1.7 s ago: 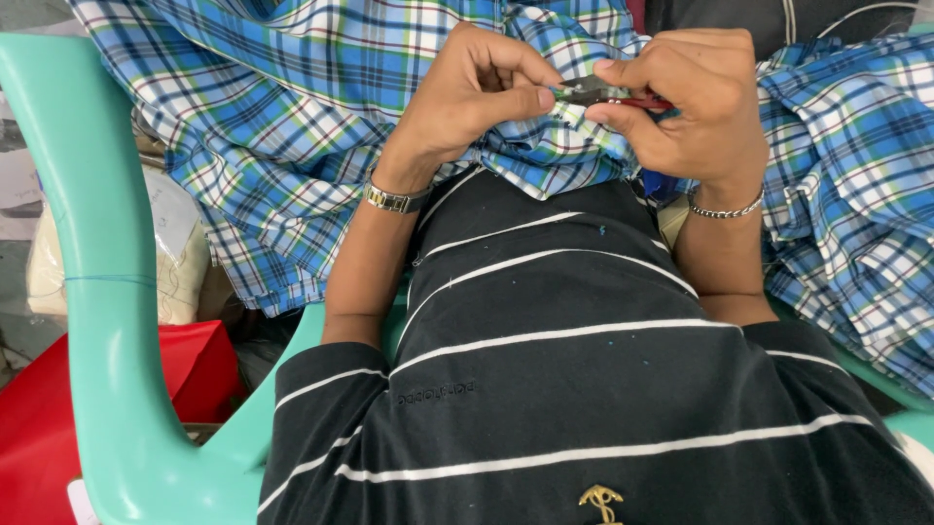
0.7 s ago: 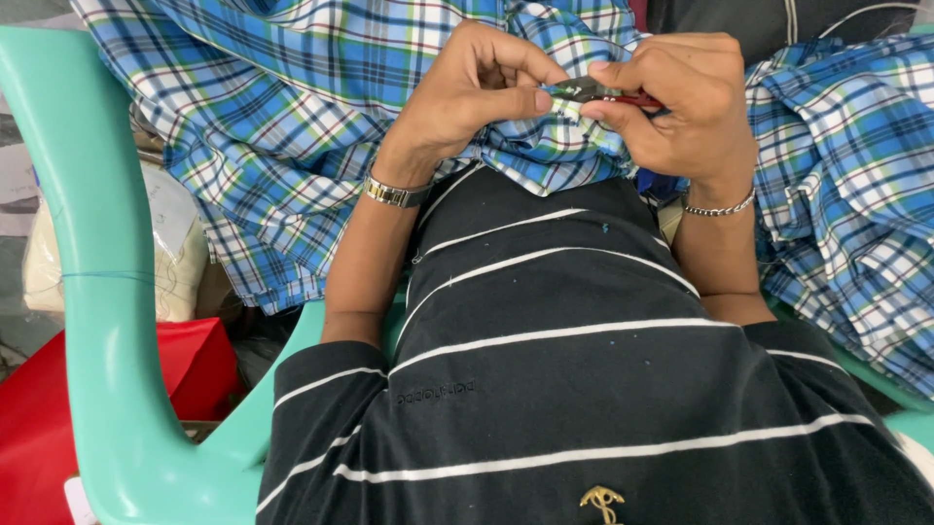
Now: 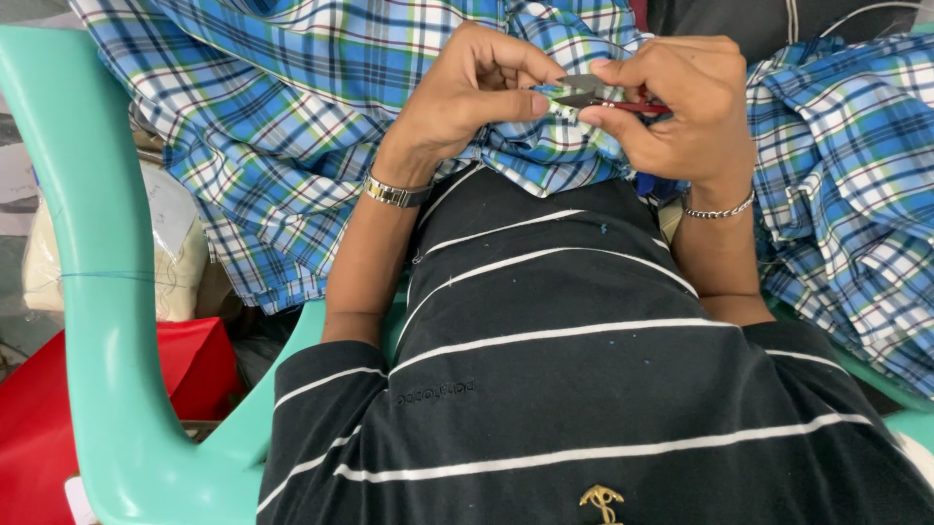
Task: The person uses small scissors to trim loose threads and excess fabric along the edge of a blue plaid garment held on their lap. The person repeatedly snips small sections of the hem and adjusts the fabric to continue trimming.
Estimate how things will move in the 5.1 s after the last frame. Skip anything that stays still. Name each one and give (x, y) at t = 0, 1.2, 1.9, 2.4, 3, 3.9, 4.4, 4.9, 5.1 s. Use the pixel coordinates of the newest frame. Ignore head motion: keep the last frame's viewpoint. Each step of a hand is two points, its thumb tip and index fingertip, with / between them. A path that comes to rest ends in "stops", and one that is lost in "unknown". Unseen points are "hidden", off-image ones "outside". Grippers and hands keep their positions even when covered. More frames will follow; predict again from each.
red-handled thread snips: (609, 96) (609, 93) (609, 95) (646, 108) (657, 94) (648, 107) (652, 106) (642, 103) (645, 101)
left hand: (557, 107)/(570, 90) (558, 110)/(574, 92) (557, 102)/(567, 90) (574, 99)/(583, 94) (584, 109)/(586, 111) (585, 100)/(559, 71) (584, 103)/(556, 63) (585, 111)/(549, 48) (583, 110)/(551, 48)
right hand: (573, 117)/(605, 86) (570, 106)/(602, 83) (565, 116)/(596, 76) (585, 103)/(610, 104) (645, 115)/(645, 80) (615, 137)/(644, 96) (611, 134)/(651, 94) (598, 128)/(642, 93) (603, 126)/(647, 88)

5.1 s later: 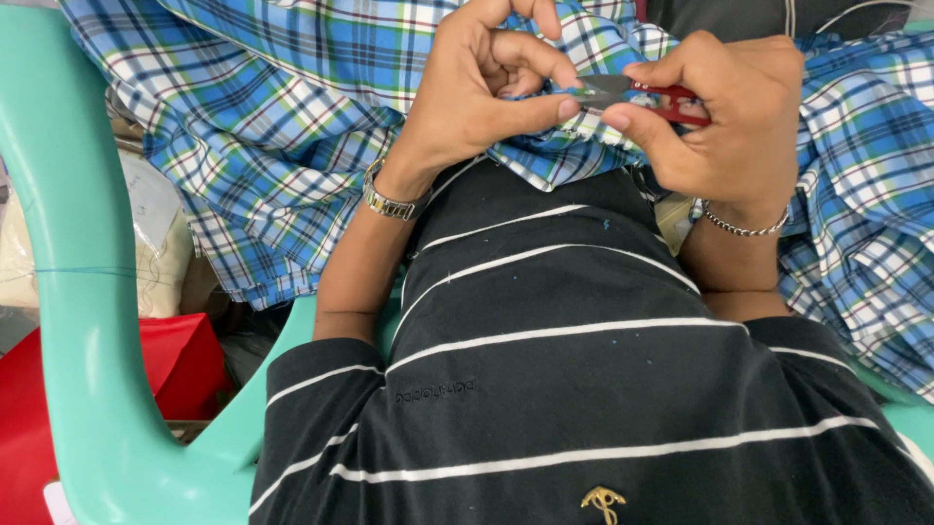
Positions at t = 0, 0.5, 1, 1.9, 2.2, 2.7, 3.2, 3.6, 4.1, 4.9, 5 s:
red-handled thread snips: (642, 96) (638, 96) (636, 100) (643, 99) (642, 97) (670, 81) (708, 94) (864, 48) (733, 77) (686, 111) (686, 112)
blue plaid garment: (350, 93) (349, 93) (350, 94) (351, 96) (348, 94) (349, 94) (354, 93) (362, 93) (369, 92) (376, 95) (376, 95)
left hand: (581, 104)/(551, 39) (581, 101)/(553, 49) (580, 103)/(553, 53) (586, 101)/(564, 59) (585, 104)/(566, 46) (583, 104)/(576, 49) (576, 104)/(574, 104) (572, 114)/(578, 112) (646, 123)/(618, 88) (634, 136)/(628, 118) (631, 132)/(625, 119)
right hand: (601, 121)/(645, 82) (602, 118)/(641, 88) (597, 119)/(635, 89) (598, 118)/(641, 93) (599, 117)/(637, 84) (587, 123)/(612, 67) (612, 122)/(642, 85) (768, 24)/(773, 35) (752, 82)/(743, 45) (666, 126)/(669, 101) (664, 126)/(669, 102)

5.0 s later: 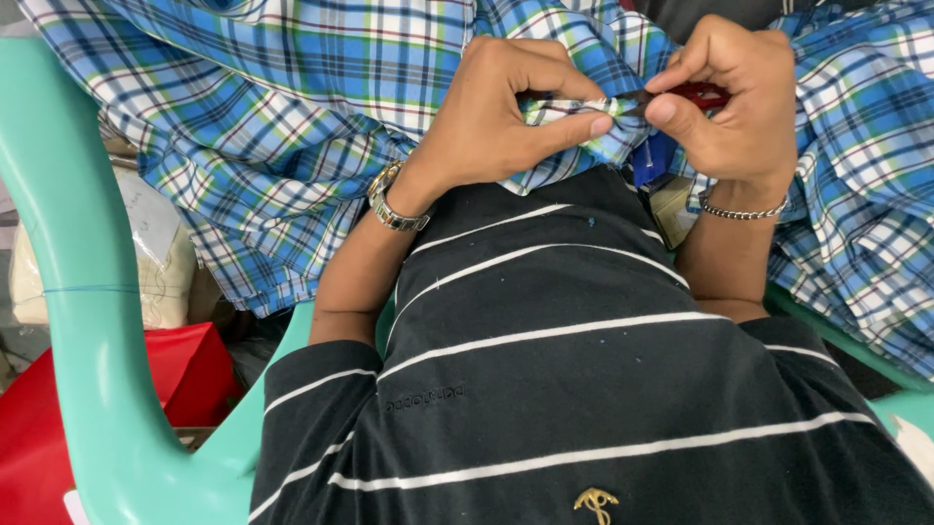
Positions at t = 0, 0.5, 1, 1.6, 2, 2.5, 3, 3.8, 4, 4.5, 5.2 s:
red-handled thread snips: (677, 98) (670, 107) (669, 108) (670, 107) (669, 109) (665, 110) (667, 109) (646, 108) (647, 107) (640, 109) (667, 107)
left hand: (616, 123)/(610, 109) (619, 129)/(612, 119) (619, 127)/(613, 124) (620, 127)/(611, 127) (619, 126)/(606, 130) (616, 123)/(608, 129) (614, 122)/(604, 131) (618, 117)/(566, 144) (619, 117)/(560, 144) (616, 122)/(554, 144) (588, 101)/(561, 103)
right hand: (654, 114)/(660, 88) (644, 128)/(653, 100) (638, 126)/(654, 104) (631, 127)/(655, 100) (626, 120)/(654, 103) (633, 134)/(650, 101) (627, 133)/(654, 100) (610, 124)/(638, 101) (611, 120)/(640, 103) (605, 122)/(633, 102) (609, 85)/(651, 104)

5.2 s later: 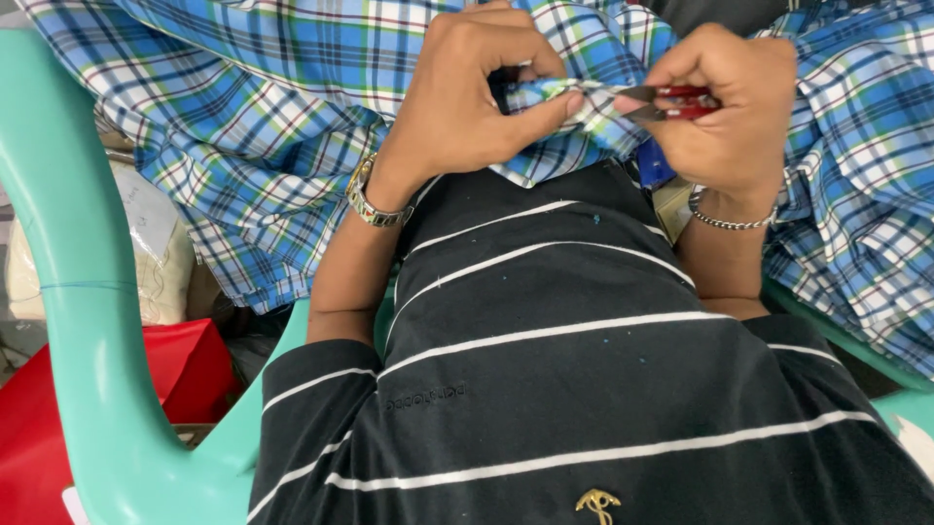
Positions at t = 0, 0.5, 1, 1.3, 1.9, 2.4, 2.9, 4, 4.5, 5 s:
red-handled thread snips: (668, 102) (668, 77) (643, 88) (643, 90) (652, 87) (697, 83) (685, 102) (689, 93) (616, 76) outside
blue plaid garment: (352, 95) (351, 96) (353, 97) (354, 98) (351, 98) (353, 101) (353, 101) (356, 93) (380, 98) (414, 68)
left hand: (589, 95)/(561, 97) (589, 86)/(576, 95) (593, 96)/(579, 102) (593, 98)/(580, 104) (593, 96)/(576, 105) (593, 94)/(591, 105) (593, 95)/(592, 104) (598, 86)/(595, 98) (457, 133)/(468, 78) outside
right hand: (610, 79)/(652, 99) (643, 94)/(649, 65) (616, 98)/(632, 86) (619, 101)/(632, 90) (625, 95)/(638, 86) (677, 92)/(665, 69) (654, 101)/(671, 107) (647, 107)/(661, 86) (564, 85)/(596, 80) outside

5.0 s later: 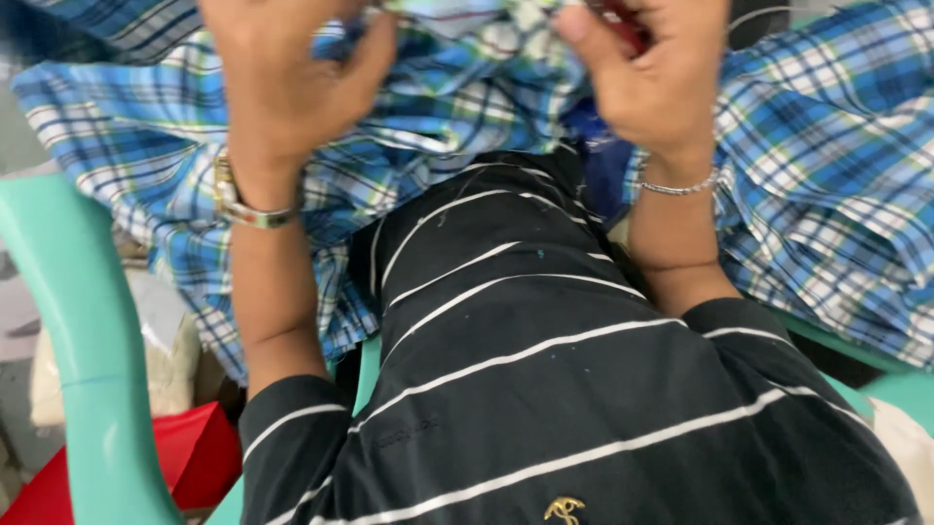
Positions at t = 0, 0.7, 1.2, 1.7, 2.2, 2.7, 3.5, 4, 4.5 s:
red-handled thread snips: (616, 23) (653, 50) (608, 63) (568, 88) (562, 86) (561, 85) (550, 92) (547, 98) (538, 102)
blue plaid garment: (387, 124) (294, 128) (307, 134) (305, 138) (304, 139) stops
left hand: (386, 2)/(370, 38) (465, 60)/(475, 54) (513, 108)/(474, 116) (509, 108)/(527, 94) (511, 118)/(527, 99) (509, 116)/(522, 107) (513, 121)/(531, 114) (512, 133)/(517, 131) (522, 135)/(486, 126)
right hand: (566, 13)/(587, 37) (581, 104)/(610, 27) (557, 51)/(583, 80) (548, 119)/(574, 67) (540, 111)/(567, 72) (536, 111)/(569, 76) (526, 114)/(556, 80) (522, 126)/(550, 86) (517, 129)/(544, 90)

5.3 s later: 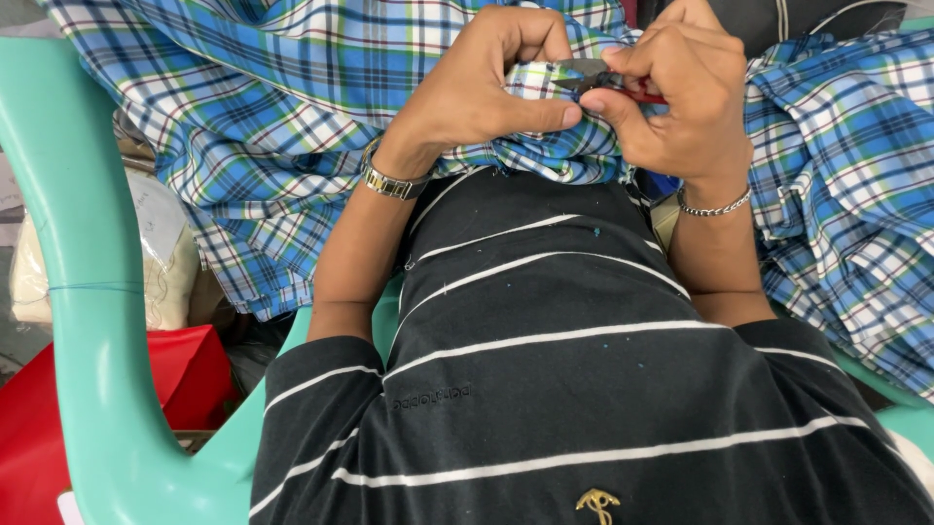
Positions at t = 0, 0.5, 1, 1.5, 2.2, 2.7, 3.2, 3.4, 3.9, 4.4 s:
red-handled thread snips: (610, 82) (604, 80) (610, 80) (602, 77) (652, 53) (670, 58) (744, 109) (746, 109) (740, 92) (716, 77)
blue plaid garment: (347, 98) (348, 99) (348, 101) (345, 99) (350, 100) (332, 84) (386, 107) (325, 72) (366, 89) (364, 93)
left hand: (591, 111)/(549, 94) (590, 110)/(533, 84) (588, 112)/(537, 86) (588, 102)/(539, 83) (585, 105)/(553, 78) (569, 79)/(557, 18) (539, 4)/(465, 27) outside/(561, 20) (595, 58)/(578, 80) (600, 70)/(612, 53)
right hand: (582, 109)/(619, 72) (579, 103)/(615, 75) (582, 99)/(615, 74) (575, 97)/(612, 72) (616, 92)/(634, 30) (629, 47)/(654, 56) (695, 105)/(704, 89) (693, 86)/(697, 83) (691, 62)/(703, 62) (678, 105)/(707, 51)

